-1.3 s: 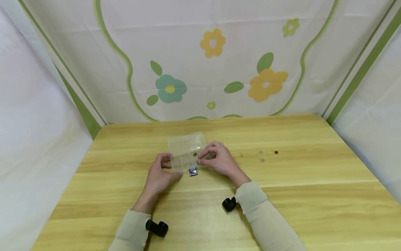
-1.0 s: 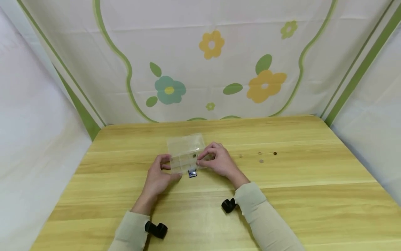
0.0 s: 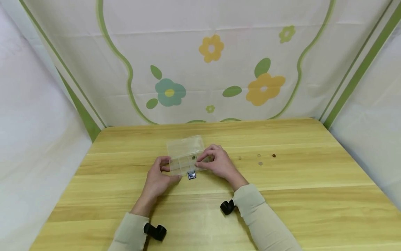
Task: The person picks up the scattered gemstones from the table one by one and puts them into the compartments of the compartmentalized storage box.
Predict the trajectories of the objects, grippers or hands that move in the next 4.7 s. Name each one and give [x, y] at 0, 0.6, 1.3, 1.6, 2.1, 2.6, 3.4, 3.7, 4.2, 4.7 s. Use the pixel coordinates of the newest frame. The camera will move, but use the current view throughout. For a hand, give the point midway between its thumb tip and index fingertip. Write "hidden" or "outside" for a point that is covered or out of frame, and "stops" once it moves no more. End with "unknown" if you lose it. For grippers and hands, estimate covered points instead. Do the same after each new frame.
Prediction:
right hand: [197, 164] [197, 164] [197, 163] [197, 164] [197, 164] [197, 164] [197, 164] [198, 162] [205, 153] [209, 153]

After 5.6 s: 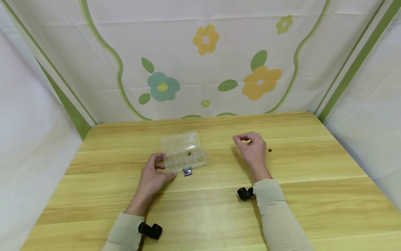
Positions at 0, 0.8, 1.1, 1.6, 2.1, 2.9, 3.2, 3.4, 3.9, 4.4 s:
dark red gemstone: [270, 150] [270, 150] [270, 150] [269, 151] [268, 150] [247, 137] [239, 137] [230, 138] [211, 144] [197, 147]
right hand: [235, 138] [269, 143] [272, 145] [272, 149] [272, 148] [251, 137] [243, 137] [234, 139] [214, 145] [200, 148]

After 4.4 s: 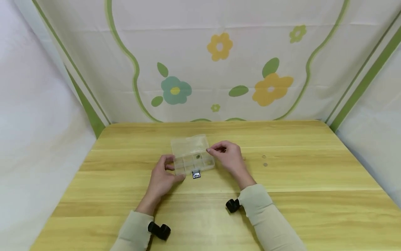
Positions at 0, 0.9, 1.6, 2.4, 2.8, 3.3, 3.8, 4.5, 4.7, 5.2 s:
dark red gemstone: [207, 150] [190, 157] [187, 159] [189, 159] [188, 160] [191, 163] stops
right hand: [209, 151] [191, 158] [188, 159] [188, 160] [188, 160] [191, 158] [202, 152] [220, 148] [230, 149] [241, 149]

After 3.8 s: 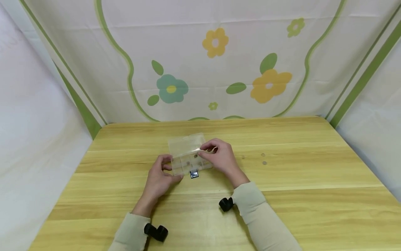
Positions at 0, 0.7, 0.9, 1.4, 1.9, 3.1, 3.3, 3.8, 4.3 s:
small amber gemstone: [243, 157] [243, 157] [243, 157] [243, 157] [243, 157] [242, 158] [242, 157] [242, 152] [237, 150]
right hand: [199, 152] [218, 147] [228, 147] [239, 147] [242, 153] [243, 159] [243, 158] [243, 153] [238, 150]

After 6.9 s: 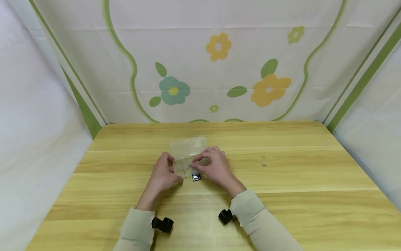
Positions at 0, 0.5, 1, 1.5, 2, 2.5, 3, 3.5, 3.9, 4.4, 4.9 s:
right hand: [192, 165] [190, 167] [190, 167] [198, 160] [219, 148] [237, 147] [251, 146] [261, 149] [265, 152] [265, 157] [265, 158]

